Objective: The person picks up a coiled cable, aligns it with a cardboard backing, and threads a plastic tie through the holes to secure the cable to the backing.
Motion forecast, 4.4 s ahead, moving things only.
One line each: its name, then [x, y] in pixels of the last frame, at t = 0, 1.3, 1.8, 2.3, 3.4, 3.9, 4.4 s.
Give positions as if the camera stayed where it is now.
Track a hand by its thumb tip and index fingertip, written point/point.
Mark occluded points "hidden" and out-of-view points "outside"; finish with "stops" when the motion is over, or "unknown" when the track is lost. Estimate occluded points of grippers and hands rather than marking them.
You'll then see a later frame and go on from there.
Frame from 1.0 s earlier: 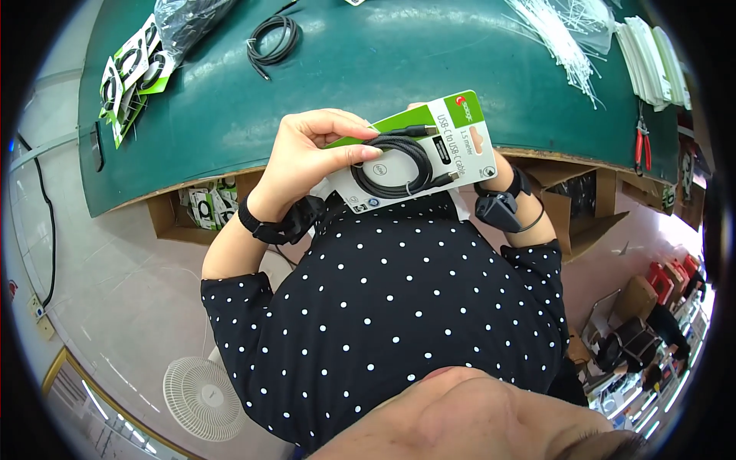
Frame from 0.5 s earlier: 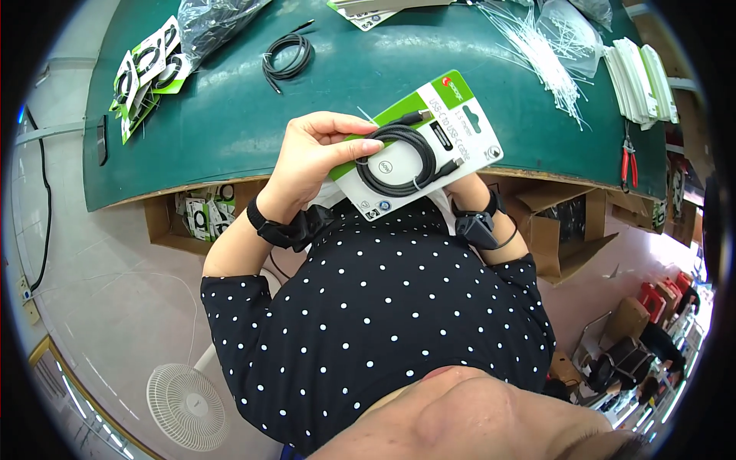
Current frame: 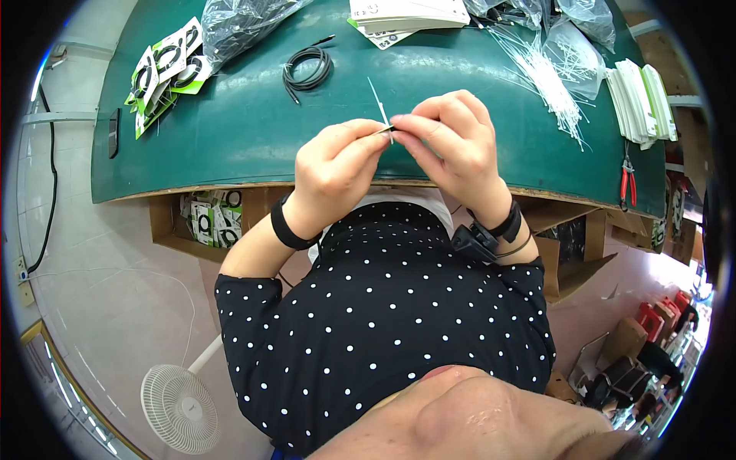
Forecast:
green and white cardboard backing: [386, 130] [397, 161] [402, 168] [400, 166] [402, 164] [404, 178] [404, 187]
white plastic zip tie: [382, 112] [394, 191] [396, 199] [390, 201] [389, 196] [403, 144] [398, 151]
left hand: [377, 146]/[384, 133] [375, 194]/[386, 184] [375, 196]/[386, 191] [373, 202]/[384, 190] [370, 192]/[385, 182] [387, 163]/[386, 148] [393, 171]/[392, 163]
right hand: [414, 132]/[414, 120] [409, 216]/[400, 220] [400, 228]/[404, 232] [397, 239]/[403, 240] [400, 235]/[403, 231] [413, 162]/[413, 156] [410, 159]/[412, 153]

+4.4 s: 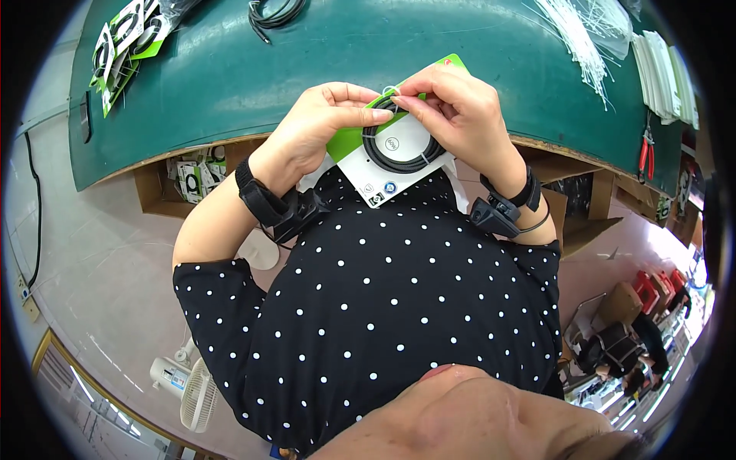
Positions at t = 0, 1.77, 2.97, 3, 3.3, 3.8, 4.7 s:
green and white cardboard backing: [399, 133] [403, 133] [405, 139] [405, 139] [405, 141] [405, 130] [424, 108]
coiled black cable: [403, 135] [402, 130] [405, 137] [405, 138] [405, 141] [402, 134] [403, 118]
white plastic zip tie: [391, 90] [391, 92] [393, 101] [393, 101] [394, 109] [388, 102] [376, 85]
left hand: [386, 115]/[384, 104] [389, 112]/[385, 101] [391, 117]/[390, 107] [391, 117]/[390, 108] [389, 122]/[388, 109] [386, 116]/[381, 100] [373, 99]/[373, 75]
right hand: [406, 99]/[408, 93] [404, 101]/[408, 94] [409, 115]/[412, 109] [409, 116]/[412, 110] [412, 121]/[411, 113] [437, 103]/[441, 92] [437, 114]/[431, 83]

